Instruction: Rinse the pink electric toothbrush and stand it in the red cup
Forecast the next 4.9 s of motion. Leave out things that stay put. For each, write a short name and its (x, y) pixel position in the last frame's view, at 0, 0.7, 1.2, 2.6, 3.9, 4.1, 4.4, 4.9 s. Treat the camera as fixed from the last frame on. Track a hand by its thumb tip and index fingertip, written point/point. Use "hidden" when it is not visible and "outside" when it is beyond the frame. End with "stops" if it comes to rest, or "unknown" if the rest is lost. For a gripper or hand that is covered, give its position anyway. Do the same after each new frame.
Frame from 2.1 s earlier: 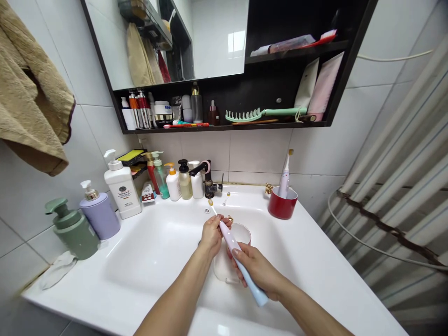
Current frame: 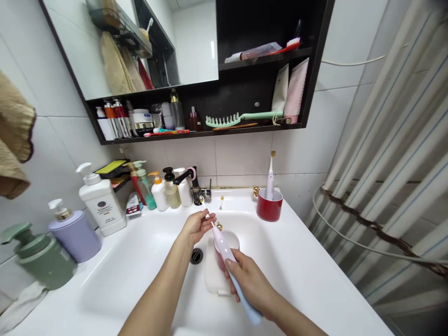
pink and blue electric toothbrush: (231, 266) (226, 274) (228, 274) (226, 231) (235, 180) stops
red cup with gold ornament: (226, 252) (226, 252) (226, 252) (228, 264) (238, 202) stops
white toothbrush head with yellow bristles: (206, 211) (200, 213) (205, 214) (223, 195) (233, 159) stops
left hand: (209, 211)/(211, 214) (208, 221)/(208, 224) (214, 224)/(216, 227) (222, 264)/(228, 262) (232, 184)/(219, 165) (239, 191)/(217, 163) (212, 176)/(233, 197) (220, 206)/(229, 230)
right hand: (227, 258)/(223, 262) (218, 266)/(216, 269) (221, 264)/(220, 268) (222, 228)/(224, 233) (245, 179)/(251, 162) (244, 192)/(255, 165) (256, 182)/(247, 198) (265, 200)/(271, 202)

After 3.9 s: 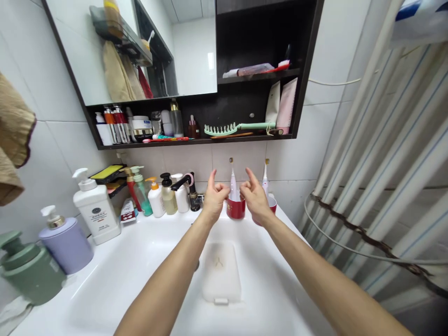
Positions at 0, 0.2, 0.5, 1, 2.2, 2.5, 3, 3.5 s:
pink electric toothbrush with cartoon print: (265, 186) (265, 186) (265, 186) (265, 186) (207, 245) (218, 269) (216, 272) (215, 273)
red cup with gold ornament: (270, 205) (270, 205) (270, 205) (262, 213) (221, 261) (222, 255) stops
white toothbrush head with yellow bristles: (266, 166) (266, 166) (266, 166) (266, 166) (186, 197) (202, 209) (192, 222) (191, 223)
left hand: (230, 191)/(217, 172) (238, 198)/(216, 171) (212, 182)/(232, 203) (218, 212)/(227, 235) (203, 221)/(202, 215) (210, 229)/(211, 224) (201, 228)/(202, 229) (199, 229)/(200, 230)
right hand: (242, 186)/(247, 169) (242, 199)/(252, 173) (253, 189)/(245, 204) (261, 206)/(266, 207) (229, 263)/(225, 258) (224, 263)/(219, 265) (219, 272)/(217, 277) (217, 273)/(216, 278)

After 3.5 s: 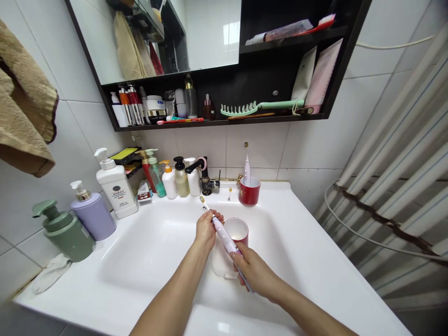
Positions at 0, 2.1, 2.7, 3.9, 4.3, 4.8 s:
pink electric toothbrush with cartoon print: (232, 250) (246, 237) (231, 255) (235, 251) (235, 252) (237, 210)
red cup with gold ornament: (237, 234) (237, 234) (237, 234) (237, 234) (237, 234) (240, 246)
white toothbrush head with yellow bristles: (230, 193) (224, 189) (206, 200) (214, 198) (220, 197) (242, 172)
white toothbrush head with yellow bristles: (205, 204) (225, 193) stops
left hand: (214, 211)/(214, 212) (224, 197)/(224, 197) (213, 207)/(213, 209) (221, 207)/(225, 213) (225, 205)/(229, 210) (234, 244)/(240, 239)
right hand: (232, 252)/(230, 256) (243, 239)/(240, 246) (232, 251)/(233, 262) (233, 248)/(231, 257) (233, 243)/(230, 253) (234, 207)/(233, 208)

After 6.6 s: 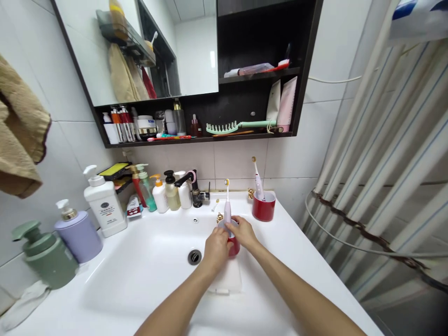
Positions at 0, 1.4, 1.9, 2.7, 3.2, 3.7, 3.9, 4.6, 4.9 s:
pink and blue electric toothbrush: (227, 217) (218, 263) (217, 261) (222, 257) (224, 249) (227, 252) (220, 265) stops
white toothbrush head with yellow bristles: (227, 188) (195, 218) (194, 218) (195, 215) (218, 201) (220, 204) stops
white toothbrush head with yellow bristles: (216, 204) (216, 204) (216, 204) (216, 204) (216, 204) (211, 202) (193, 210) (196, 214) (196, 213)
left hand: (230, 243)/(231, 241) (203, 226)/(205, 228) (201, 226)/(203, 227) (201, 223)/(204, 225) (223, 205)/(221, 208) (211, 210)/(211, 211) (201, 215)/(202, 218) (202, 219)/(201, 223) (204, 220)/(203, 224)
right hand: (228, 222)/(229, 218) (213, 258)/(211, 261) (212, 260)/(210, 262) (219, 254)/(215, 259) (222, 249)/(217, 247) (222, 248)/(217, 247) (216, 258)/(212, 258) (214, 260)/(212, 265) (214, 258)/(211, 262)

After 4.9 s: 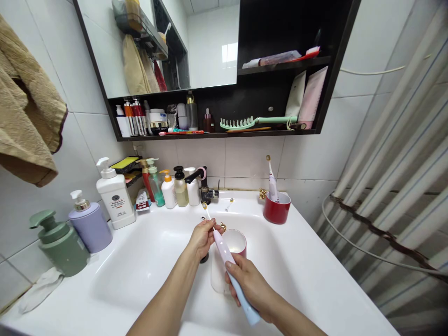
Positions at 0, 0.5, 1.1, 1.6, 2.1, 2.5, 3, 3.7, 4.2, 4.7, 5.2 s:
pink and blue electric toothbrush: (232, 269) (233, 269) (233, 268) (235, 267) (238, 248) (235, 229) (248, 184) stops
pink electric toothbrush with cartoon print: (272, 187) (272, 187) (272, 187) (272, 187) (272, 187) (272, 187) (272, 187) (272, 187) (272, 187) (272, 187) (283, 200)
red cup with gold ornament: (235, 246) (235, 246) (235, 246) (235, 246) (235, 246) (236, 259) (249, 208) (248, 203) stops
red cup with gold ornament: (277, 208) (277, 208) (277, 208) (277, 208) (277, 208) (277, 208) (277, 208) (277, 208) (277, 208) (277, 208) (282, 226)
white toothbrush head with yellow bristles: (270, 163) (270, 163) (270, 163) (270, 163) (270, 163) (270, 163) (270, 163) (270, 163) (270, 163) (270, 163) (283, 170)
white toothbrush head with yellow bristles: (206, 211) (208, 213) (210, 212) (213, 211) (230, 199) (233, 192) (251, 162) stops
left hand: (215, 219)/(214, 223) (216, 221)/(218, 227) (218, 220)/(222, 226) (221, 220)/(224, 227) (222, 219)/(226, 222) (230, 261)/(234, 258) (246, 207)/(247, 206) (243, 194)/(241, 181) (251, 179)/(252, 173) (233, 192)/(248, 217) (241, 218)/(241, 228)
right hand: (226, 260)/(223, 263) (228, 259)/(224, 265) (228, 259)/(223, 262) (229, 254)/(225, 259) (236, 228)/(233, 238) (232, 225)/(231, 228) (245, 189)/(245, 188) (254, 179)/(256, 171) (283, 181)/(273, 166) (269, 191)/(269, 205) (281, 224)/(281, 224)

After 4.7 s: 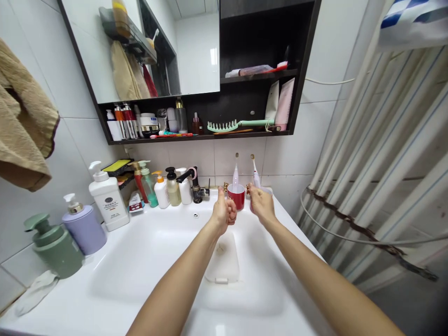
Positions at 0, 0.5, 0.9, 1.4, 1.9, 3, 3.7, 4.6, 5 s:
pink electric toothbrush with cartoon print: (256, 178) (265, 193) (228, 220) (205, 226) (223, 253) (221, 251) (223, 246) (227, 254) (224, 256)
red cup with gold ornament: (266, 196) (264, 216) (232, 250) (222, 247) (224, 241) stops
white toothbrush head with yellow bristles: (253, 161) (264, 167) (224, 192) (178, 192) (205, 203) (198, 209) (214, 200) stops
white toothbrush head with yellow bristles: (219, 200) (219, 200) (219, 200) (219, 200) (219, 200) (219, 200) (219, 200) (202, 206) (203, 205)
left hand: (219, 188)/(232, 209) (228, 211)/(228, 219) (232, 217)/(231, 212) (198, 207)/(194, 206) (210, 213)/(212, 214) (205, 218)/(205, 217) (211, 204)/(209, 203) (208, 212)/(208, 214) (209, 212)/(209, 214)
right hand: (250, 186)/(251, 198) (263, 215)/(263, 214) (234, 251)/(235, 250) (229, 250)/(224, 242) (220, 247)/(218, 252) (220, 253)/(220, 260) (224, 252)/(219, 252) (224, 252)/(222, 256) (221, 252)/(221, 260)

